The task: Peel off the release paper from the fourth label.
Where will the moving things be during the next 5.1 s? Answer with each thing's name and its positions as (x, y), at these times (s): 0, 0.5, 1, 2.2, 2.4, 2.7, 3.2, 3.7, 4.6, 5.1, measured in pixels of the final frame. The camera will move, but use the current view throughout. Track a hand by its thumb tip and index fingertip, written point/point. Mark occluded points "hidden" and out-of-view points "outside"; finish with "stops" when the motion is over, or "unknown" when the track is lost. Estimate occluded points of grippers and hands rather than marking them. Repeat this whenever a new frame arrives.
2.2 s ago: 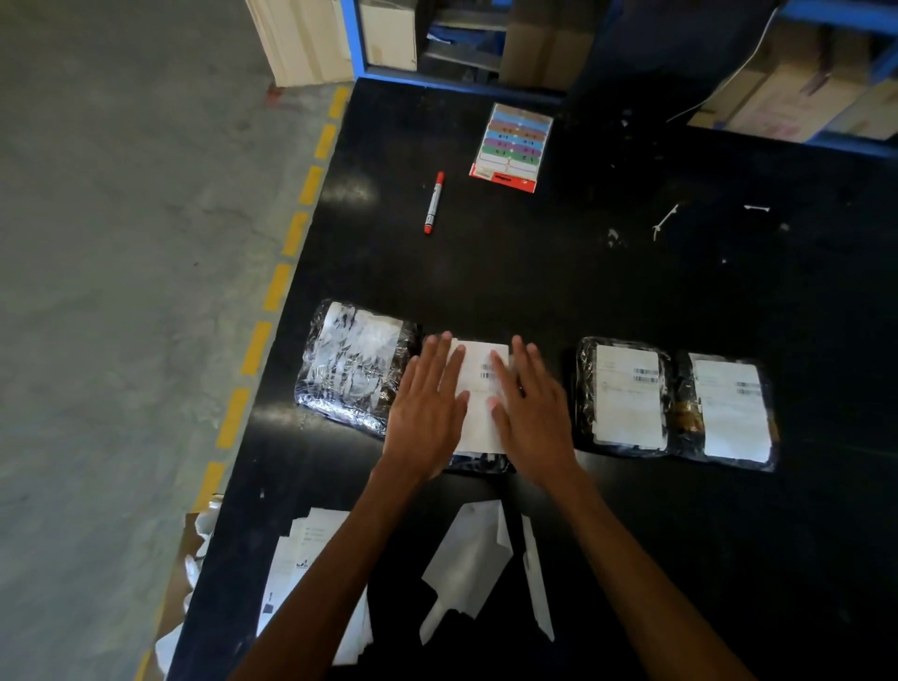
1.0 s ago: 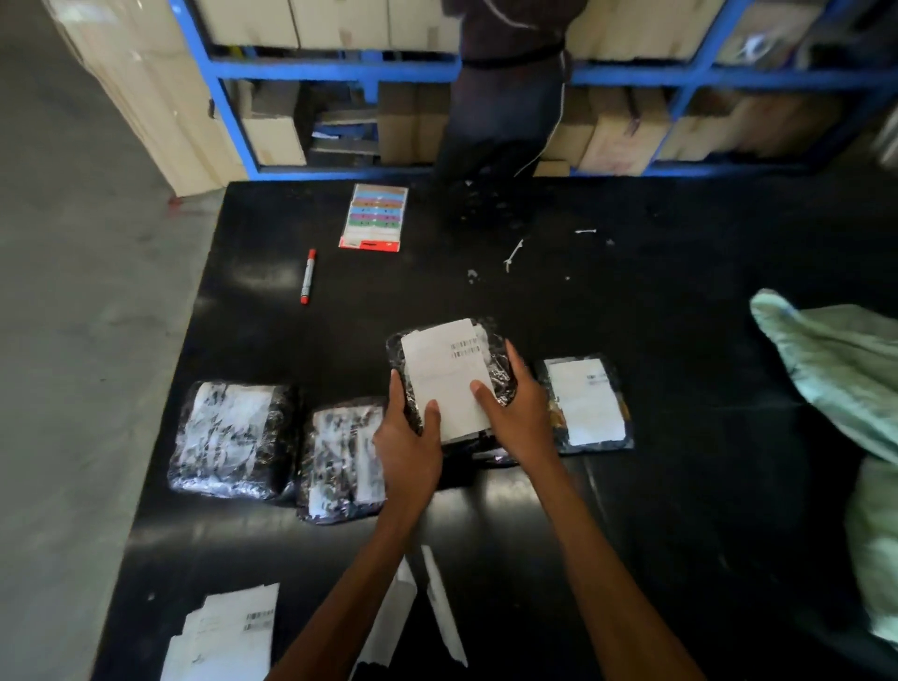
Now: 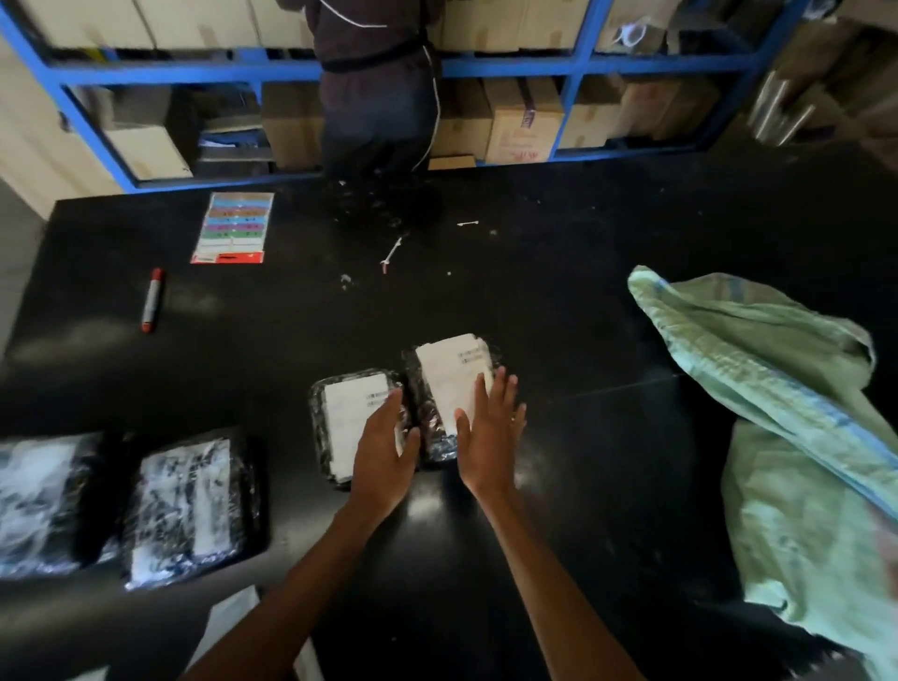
white shipping label: outside outside outside (24, 580) (12, 538) (30, 530) (72, 596) (83, 614) (115, 594) (124, 535)
translucent release paper: hidden hidden hidden hidden hidden hidden hidden hidden (140, 619) (239, 562)
left hand: (418, 421)/(397, 392) outside outside outside outside outside outside outside outside outside
right hand: (461, 408)/(484, 374) outside/(112, 643) outside outside outside outside outside outside outside (218, 627)/(236, 628)

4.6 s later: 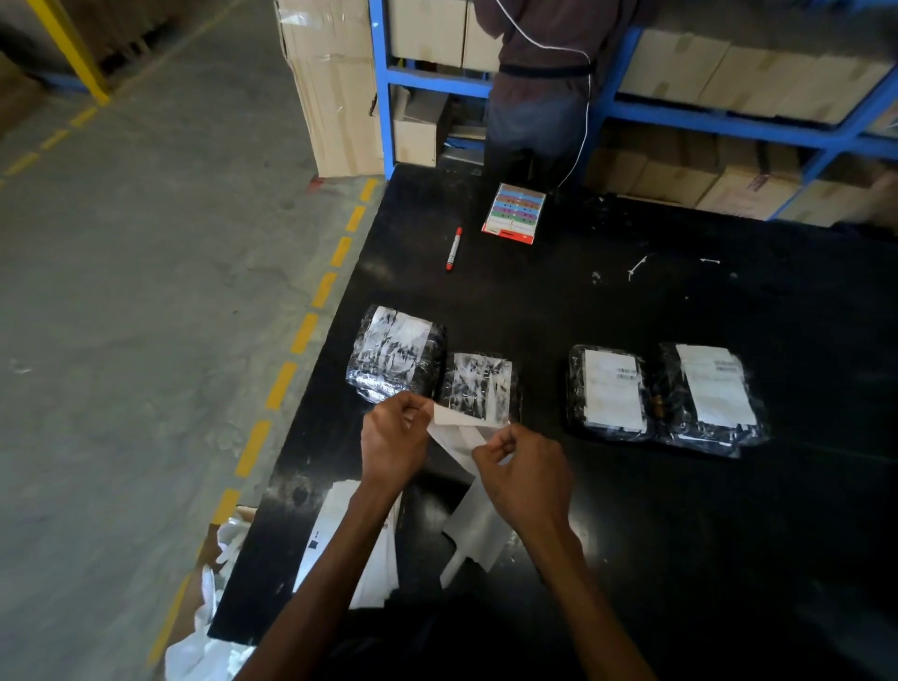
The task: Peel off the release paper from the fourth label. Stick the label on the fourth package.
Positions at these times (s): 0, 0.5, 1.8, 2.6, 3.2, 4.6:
white shipping label: (456, 428) (456, 397) (470, 430) (469, 370) (422, 372) (394, 353)
translucent release paper: (474, 449) (507, 450) (497, 519) stops
left hand: (425, 405)/(432, 409) (419, 349)/(421, 347) (444, 406)/(440, 405) (457, 432)/(437, 397) (387, 354)/(380, 359) (355, 323)/(337, 317)
right hand: (485, 443)/(490, 453) (548, 471)/(556, 478) (508, 437)/(488, 450) (486, 352)/(483, 347) (428, 355)/(429, 350) (410, 340)/(435, 328)

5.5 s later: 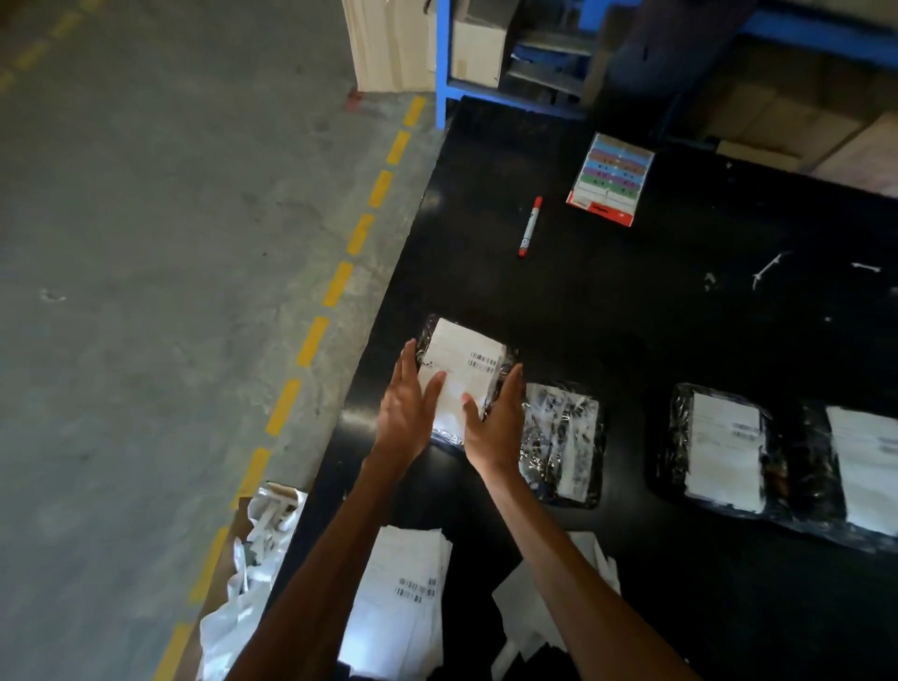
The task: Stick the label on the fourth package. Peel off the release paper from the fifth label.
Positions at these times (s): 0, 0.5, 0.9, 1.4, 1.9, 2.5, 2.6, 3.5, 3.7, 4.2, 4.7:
black plastic-wrapped package: (462, 381) (627, 361) (755, 429) (743, 440) (750, 445) stops
white shipping label: (462, 379) (622, 360) (752, 427) (741, 438) (754, 442) stops
white shipping label: (394, 604) (394, 604) (394, 604) (394, 604) (394, 604) (396, 603) (402, 603) (405, 596) (410, 591) stops
left hand: (445, 371)/(413, 341) (625, 377)/(573, 320) (771, 477)/(720, 389) (742, 501)/(713, 407) (478, 569)/(463, 522) (355, 637)/(340, 617) (360, 635)/(348, 619) (393, 636)/(367, 605) (393, 631)/(365, 596) (393, 622)/(364, 593) (374, 590)/(384, 593)
right hand: (462, 394)/(519, 369) (648, 384)/(716, 338) (787, 448)/(849, 411) (774, 461)/(814, 420) (556, 552)/(551, 527) (407, 613)/(419, 621) (403, 605)/(427, 614) (425, 598)/(431, 608) (430, 589)/(435, 612) (456, 584)/(452, 598) (435, 580)/(427, 582)

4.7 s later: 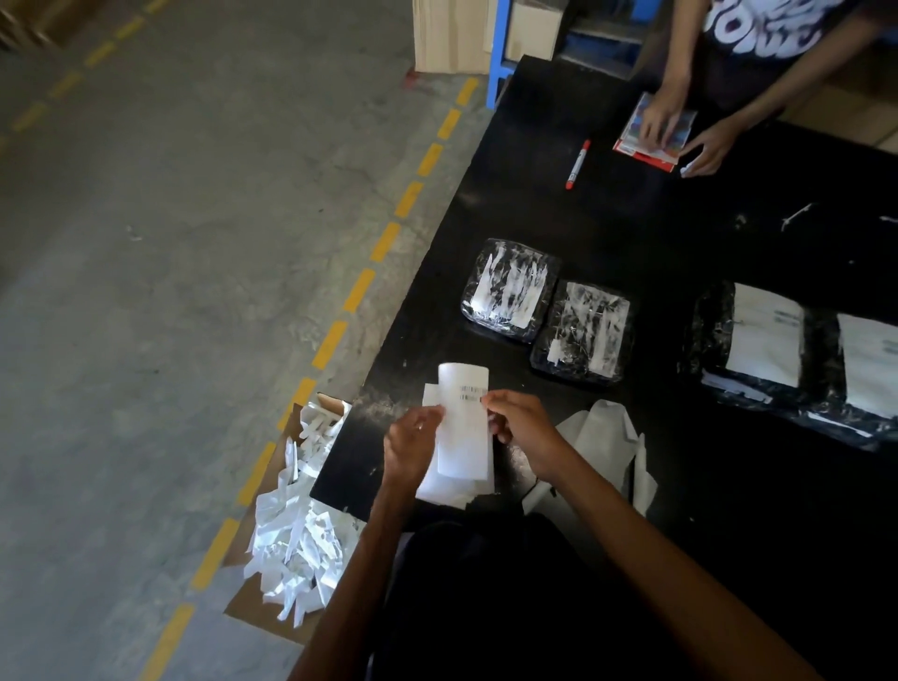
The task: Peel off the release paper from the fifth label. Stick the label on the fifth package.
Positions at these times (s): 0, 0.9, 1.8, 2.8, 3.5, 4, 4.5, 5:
white shipping label: (463, 420) (624, 248) (625, 279) (656, 352) (616, 314) (553, 259) (574, 320) (601, 350)
translucent release paper: hidden hidden hidden hidden (639, 331) (758, 412) (599, 443) (592, 444)
left hand: (436, 406)/(442, 417) (655, 224)/(638, 208) (653, 252)/(646, 250) (682, 282)/(703, 282) (557, 277)/(564, 262) (523, 213)/(534, 204) (563, 289)/(569, 280) (617, 344)/(621, 326)
right hand: (486, 404)/(479, 406) (720, 329)/(701, 325) (723, 327)/(696, 317) (699, 309)/(699, 307) (680, 353)/(673, 361) (825, 401)/(786, 405) (608, 443)/(624, 427) (667, 333)/(629, 353)

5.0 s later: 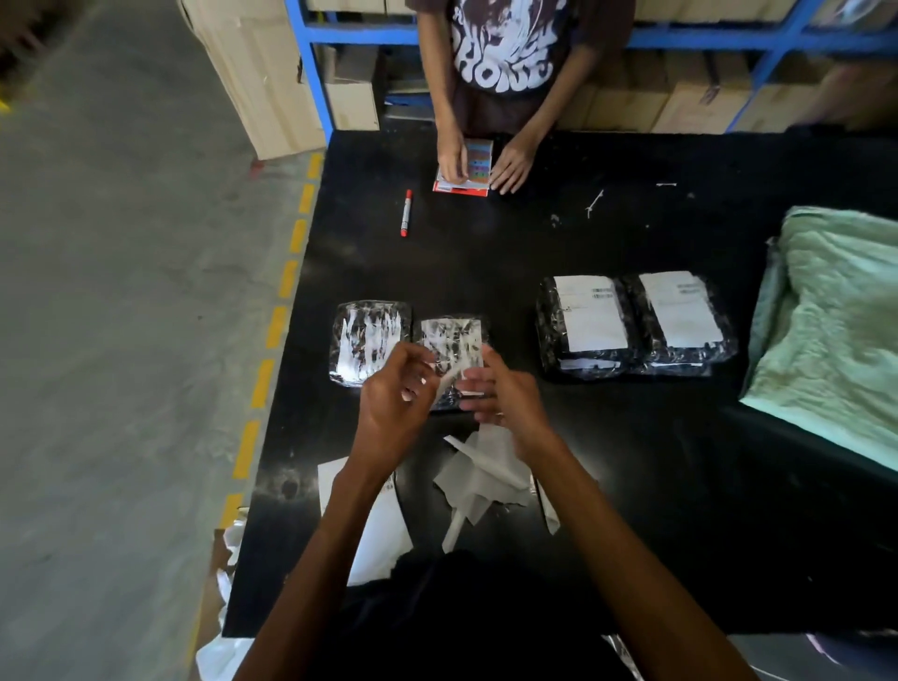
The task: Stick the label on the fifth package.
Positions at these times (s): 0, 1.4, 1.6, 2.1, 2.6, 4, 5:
black plastic-wrapped package: (452, 351) (452, 351) (452, 351) (452, 351) (454, 359) (461, 345) (684, 294)
white shipping label: (449, 378) (457, 353) (455, 361) (455, 365) (454, 363) (460, 343) (687, 289)
left hand: (434, 377)/(431, 361) (429, 344)/(427, 342) (427, 349)/(422, 346) (423, 353)/(421, 350) (430, 348)/(422, 323) (456, 362)/(422, 326) (698, 306)/(674, 259)
right hand: (480, 350)/(463, 376) (470, 327)/(476, 327) (466, 335)/(473, 334) (465, 343)/(486, 329) (462, 349)/(472, 317) (486, 336)/(508, 305) (731, 289)/(759, 266)

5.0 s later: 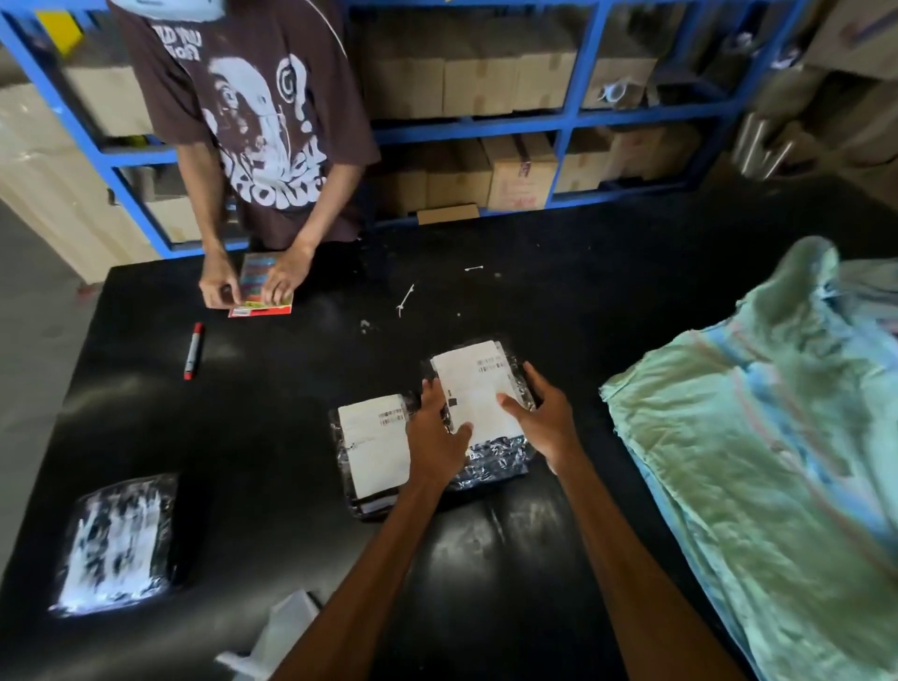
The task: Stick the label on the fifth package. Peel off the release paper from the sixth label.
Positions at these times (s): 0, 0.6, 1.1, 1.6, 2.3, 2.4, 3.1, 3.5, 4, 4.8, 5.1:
left hand: (468, 426)/(438, 378) (420, 463)/(409, 423) outside outside outside outside outside outside outside outside outside
right hand: (498, 399)/(526, 365) (457, 436)/(474, 393) outside outside outside outside outside outside (4, 677)/(12, 667) outside outside

